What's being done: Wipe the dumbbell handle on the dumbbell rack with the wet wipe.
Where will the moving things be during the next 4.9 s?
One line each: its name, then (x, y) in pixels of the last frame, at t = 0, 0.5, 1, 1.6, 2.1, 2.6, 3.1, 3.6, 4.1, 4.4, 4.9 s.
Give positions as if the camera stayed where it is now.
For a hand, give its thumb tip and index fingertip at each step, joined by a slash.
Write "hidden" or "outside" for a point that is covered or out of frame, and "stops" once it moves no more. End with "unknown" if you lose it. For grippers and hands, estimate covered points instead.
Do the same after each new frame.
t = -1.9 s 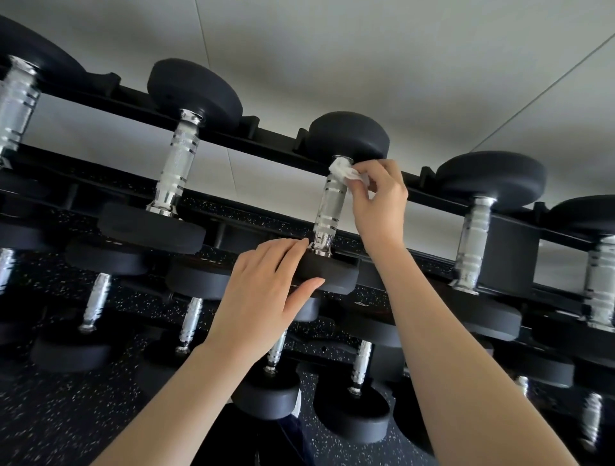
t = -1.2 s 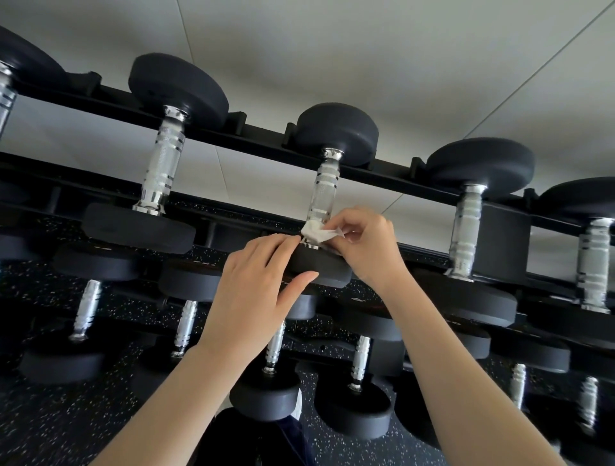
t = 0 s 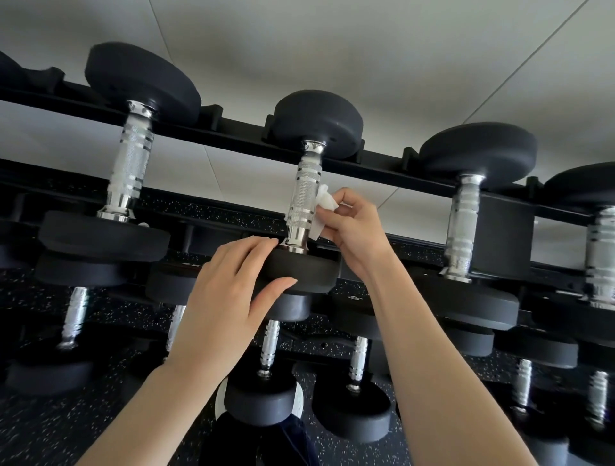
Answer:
white wet wipe: (325, 203) (320, 224) (321, 153) (288, 180) (279, 232) (285, 164) (291, 189) (281, 233) (318, 233) (424, 203) (512, 209)
left hand: (288, 274)/(274, 239) (289, 274)/(275, 240) (287, 272)/(273, 240) (289, 272)/(275, 243) (281, 275)/(269, 243) (276, 273)/(267, 248) (280, 275)/(266, 249) (276, 274)/(266, 245) (289, 275)/(275, 242) (350, 284)/(336, 254) (493, 314)/(450, 278)
right hand: (315, 213)/(323, 210) (311, 234)/(321, 233) (327, 160)/(326, 156) (287, 171)/(285, 166) (282, 235)/(279, 232) (283, 162)/(285, 156) (293, 177)/(289, 178) (282, 235)/(272, 236) (324, 230)/(317, 226) (431, 206)/(425, 203) (518, 207)/(513, 206)

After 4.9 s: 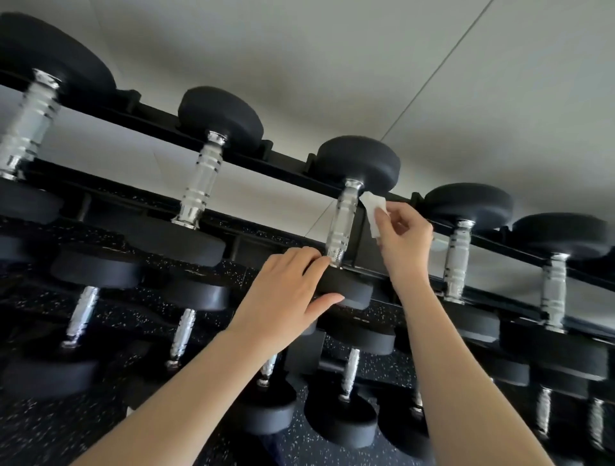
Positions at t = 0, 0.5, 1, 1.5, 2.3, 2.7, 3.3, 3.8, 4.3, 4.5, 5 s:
white wet wipe: (373, 208) (354, 184) (346, 205) (335, 256) (361, 215) (365, 198) (355, 234) (351, 257) (357, 234) (358, 190) (333, 191)
right hand: (378, 208)/(374, 206) (362, 189)/(358, 185) (353, 212)/(351, 207) (342, 258)/(336, 253) (356, 218)/(359, 212) (357, 201)/(360, 200) (346, 237)/(356, 241) (347, 261)/(357, 262) (362, 236)/(357, 232) (370, 195)/(363, 194) (335, 185)/(334, 179)

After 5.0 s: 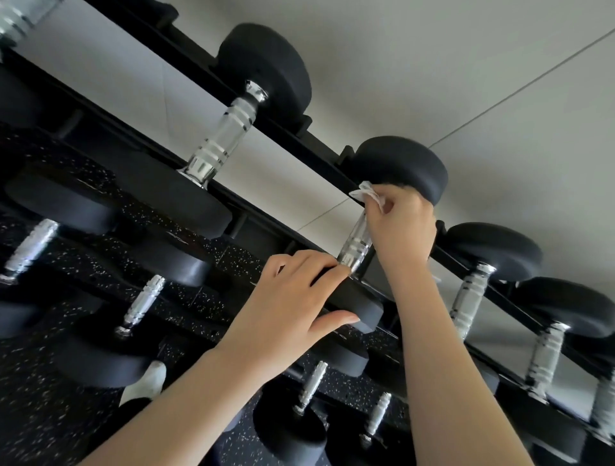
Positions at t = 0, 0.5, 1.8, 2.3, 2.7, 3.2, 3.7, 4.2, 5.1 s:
white wet wipe: (366, 194) (339, 240) (348, 220) (448, 256) (561, 351) (548, 344) (501, 276) (477, 283) (475, 308)
left hand: (356, 310)/(342, 271) (351, 311)/(343, 268) (346, 307)/(329, 266) (379, 336)/(360, 289) (451, 382)/(430, 334) (509, 401)/(470, 350) (487, 388)/(455, 337) stops
right hand: (372, 188)/(370, 180) (342, 238)/(338, 233) (351, 215)/(348, 212) (460, 256)/(458, 247) (577, 361)/(569, 349) (558, 349)/(551, 342) (507, 282)/(502, 276) (485, 287)/(482, 284) (473, 310)/(480, 306)

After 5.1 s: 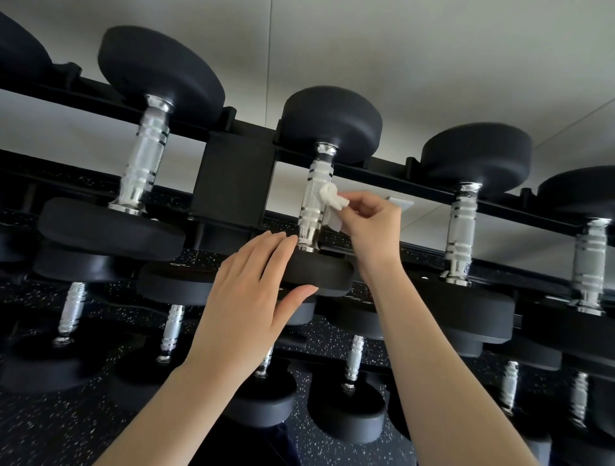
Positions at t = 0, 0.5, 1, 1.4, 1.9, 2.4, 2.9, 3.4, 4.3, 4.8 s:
white wet wipe: (332, 200) (342, 164) (338, 189) (330, 225) (325, 230) (294, 236) (286, 227) (309, 172) (305, 170) (297, 185)
left hand: (310, 279)/(288, 239) (310, 278)/(287, 238) (311, 278)/(289, 238) (311, 277)/(289, 237) (311, 277)/(289, 237) (311, 281)/(284, 239) (302, 280)/(270, 243) stops
right hand: (333, 203)/(333, 195) (331, 172)/(336, 169) (324, 203)/(336, 201) (321, 236)/(335, 233) (325, 243)/(326, 238) (297, 243)/(294, 237) (281, 225)/(290, 226) (313, 151)/(314, 157) (312, 166)/(313, 162) (298, 174)/(301, 178)

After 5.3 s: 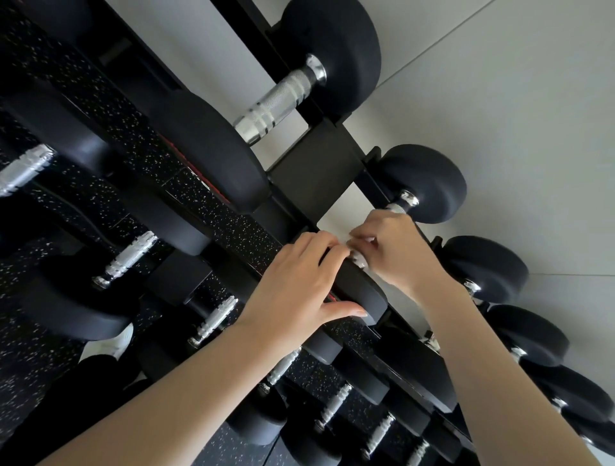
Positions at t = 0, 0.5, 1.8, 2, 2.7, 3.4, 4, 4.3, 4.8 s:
white wet wipe: (357, 252) (381, 196) (425, 289) (490, 319) (476, 292) (441, 349) (465, 308) (470, 294) (450, 323)
left hand: (369, 304)/(341, 256) (370, 305)/(339, 256) (396, 323)/(372, 269) (445, 357)/(421, 309) (466, 390)/(433, 348) stops
right hand: (348, 237)/(348, 245) (398, 199)/(395, 194) (429, 295)/(429, 291) (490, 330)/(494, 325) (479, 300)/(480, 293) (442, 349)/(446, 352) (459, 310)/(465, 309) (456, 297)/(466, 298) (435, 327)/(452, 333)

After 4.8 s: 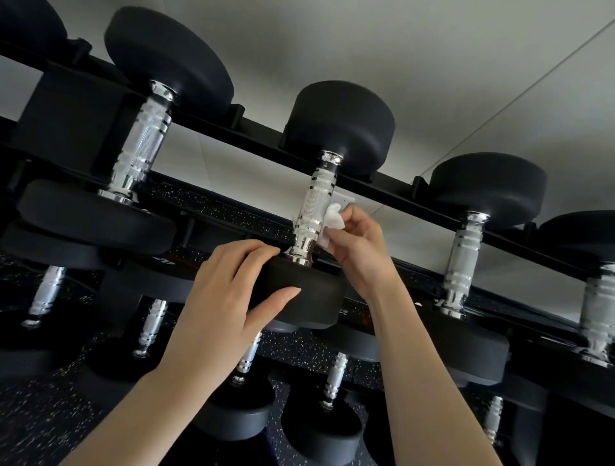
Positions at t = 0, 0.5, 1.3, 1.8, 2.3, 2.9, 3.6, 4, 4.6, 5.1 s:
white wet wipe: (332, 218) (316, 249) (292, 236) (317, 157) (303, 176) (287, 243) (309, 161) (338, 180) (536, 261) (484, 221)
left hand: (294, 280)/(276, 251) (294, 282)/(277, 251) (279, 304)/(278, 249) (272, 311)/(276, 253) (269, 311)/(275, 254) (265, 311)/(271, 251) (269, 311)/(269, 251) (279, 315)/(280, 251) (488, 360)/(452, 304) (493, 367)/(452, 310)
right hand: (322, 233)/(334, 229) (318, 255)/(317, 254) (294, 234)/(292, 225) (324, 159)/(326, 154) (308, 174)/(309, 167) (279, 239)/(283, 242) (314, 155)/(318, 154) (346, 177)/(345, 180) (546, 259)/(540, 260) (497, 226)/(490, 224)

